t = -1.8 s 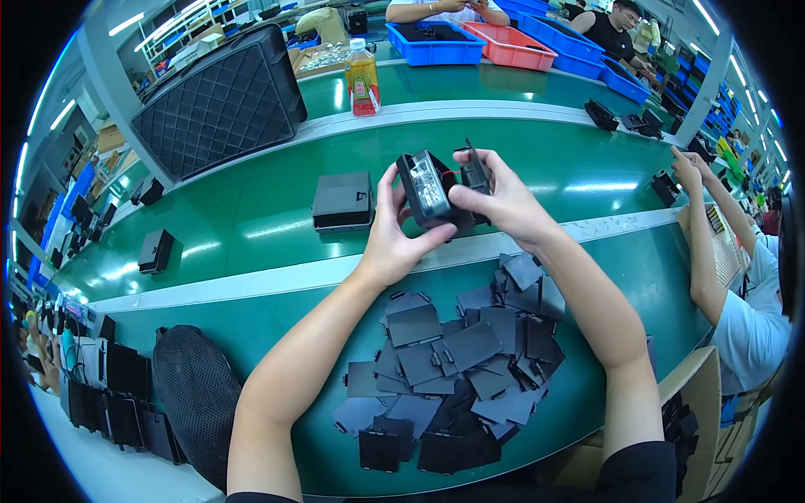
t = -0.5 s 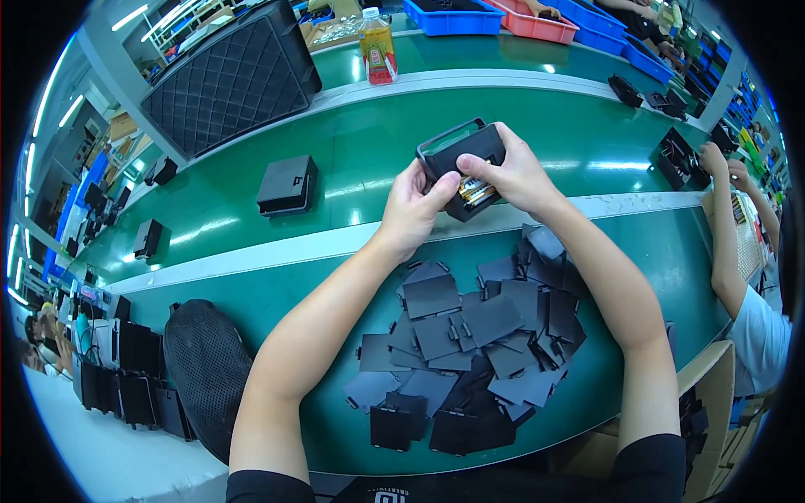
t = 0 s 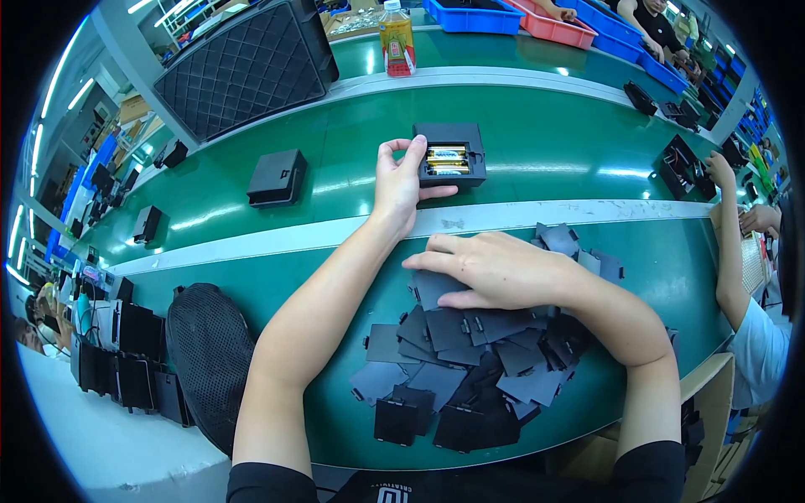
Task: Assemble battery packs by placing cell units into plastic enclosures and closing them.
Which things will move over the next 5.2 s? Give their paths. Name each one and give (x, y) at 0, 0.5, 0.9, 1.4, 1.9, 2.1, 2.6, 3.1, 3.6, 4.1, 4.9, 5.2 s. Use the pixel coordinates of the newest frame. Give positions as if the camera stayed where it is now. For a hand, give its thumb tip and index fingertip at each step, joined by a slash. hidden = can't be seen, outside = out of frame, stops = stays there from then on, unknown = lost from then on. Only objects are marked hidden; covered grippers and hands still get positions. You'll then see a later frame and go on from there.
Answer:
black plastic battery enclosure: (449, 156) (458, 164) (468, 166) (471, 157) (433, 160) (435, 157) (389, 162) (170, 212) stops
black plastic battery enclosure: (683, 169) (683, 169) (683, 169) (683, 169) (683, 169) (634, 172) (631, 163) (636, 179) (529, 161) (531, 159) (513, 184) (503, 182)
flat black battery cover: hidden (499, 163) (488, 168) (485, 164) (455, 164) (452, 146) (416, 149) (369, 154) stops
left hand: (419, 140)/(416, 146) (424, 150)/(426, 155) (449, 156)/(440, 160) (453, 163)/(438, 154) (430, 144)/(421, 147) (434, 154)/(413, 137) (453, 172)/(451, 154) (444, 164)/(461, 165) (443, 163)/(449, 168) (449, 161)/(447, 170) (468, 173)/(457, 169) (458, 171)/(452, 170)
right hand: (445, 301)/(423, 267) (486, 169)/(494, 162) (483, 165)/(493, 158) (485, 156)/(498, 138) (527, 130)/(540, 111) (634, 132)/(646, 122) (610, 165)/(624, 155) (514, 230)/(524, 176) (530, 214)/(513, 180) (506, 209)/(509, 144) (507, 192)/(516, 166) (515, 327)/(487, 292)

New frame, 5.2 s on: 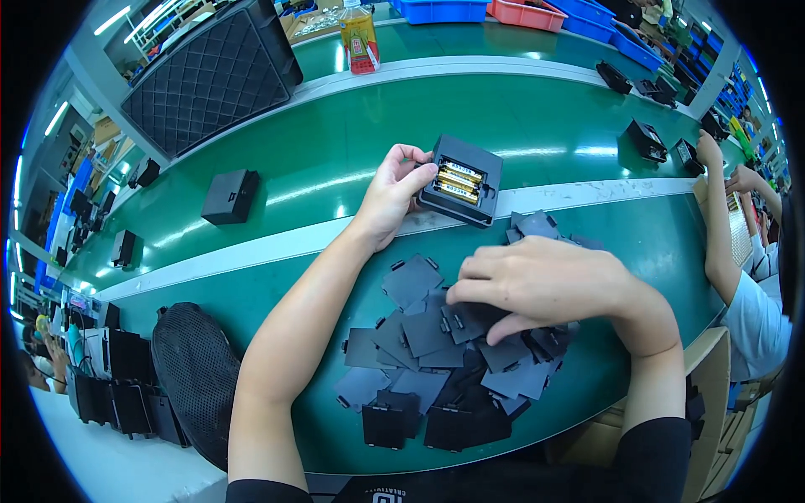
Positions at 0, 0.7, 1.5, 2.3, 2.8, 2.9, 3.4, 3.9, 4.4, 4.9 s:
black plastic battery enclosure: (462, 181) (469, 171) (462, 167) (455, 158) (400, 140) (348, 140) stops
black plastic battery enclosure: (645, 141) (645, 141) (645, 141) (645, 141) (569, 131) (558, 121) (507, 136) (479, 118) (438, 142) (455, 165)
flat black battery cover: (472, 317) (502, 171) (458, 178) (445, 171) (402, 144) (346, 143) stops
left hand: (428, 165)/(422, 164) (425, 162)/(418, 156) (433, 167)/(414, 160) (417, 157)/(397, 162) (412, 165)/(395, 140) (435, 187)/(428, 143) (458, 205)/(436, 125) (469, 206)/(442, 135) (479, 208)/(449, 139) (477, 210)/(470, 168)
right hand: (498, 323)/(465, 289) (490, 179)/(474, 155) (472, 179)/(470, 141) (476, 168)/(483, 137) (555, 148)/(555, 109) (537, 140)/(538, 102) (478, 126)/(473, 117) (462, 165)/(477, 101) (462, 183)/(466, 107) (469, 167)/(473, 145)

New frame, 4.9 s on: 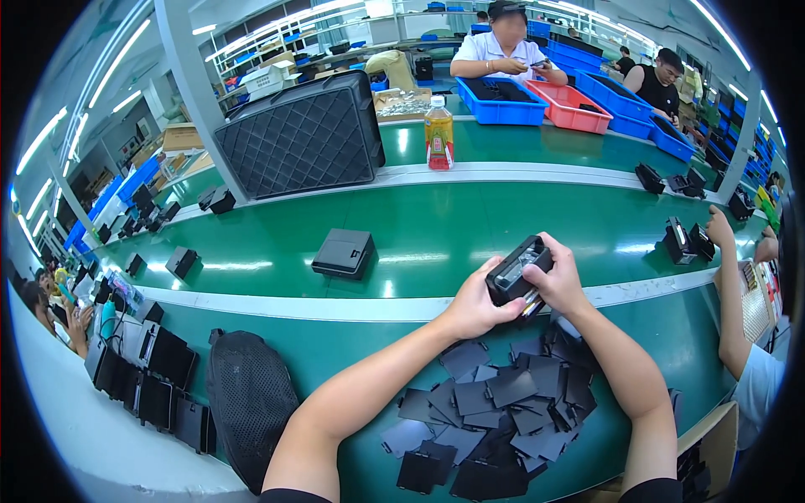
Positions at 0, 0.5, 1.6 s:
black plastic battery enclosure: (519, 273) (463, 242) (438, 230)
left hand: (521, 303)/(519, 268) (467, 240)/(466, 230) (464, 239)/(454, 229)
right hand: (518, 268)/(523, 250) (497, 207)/(507, 188) (378, 105)/(385, 95)

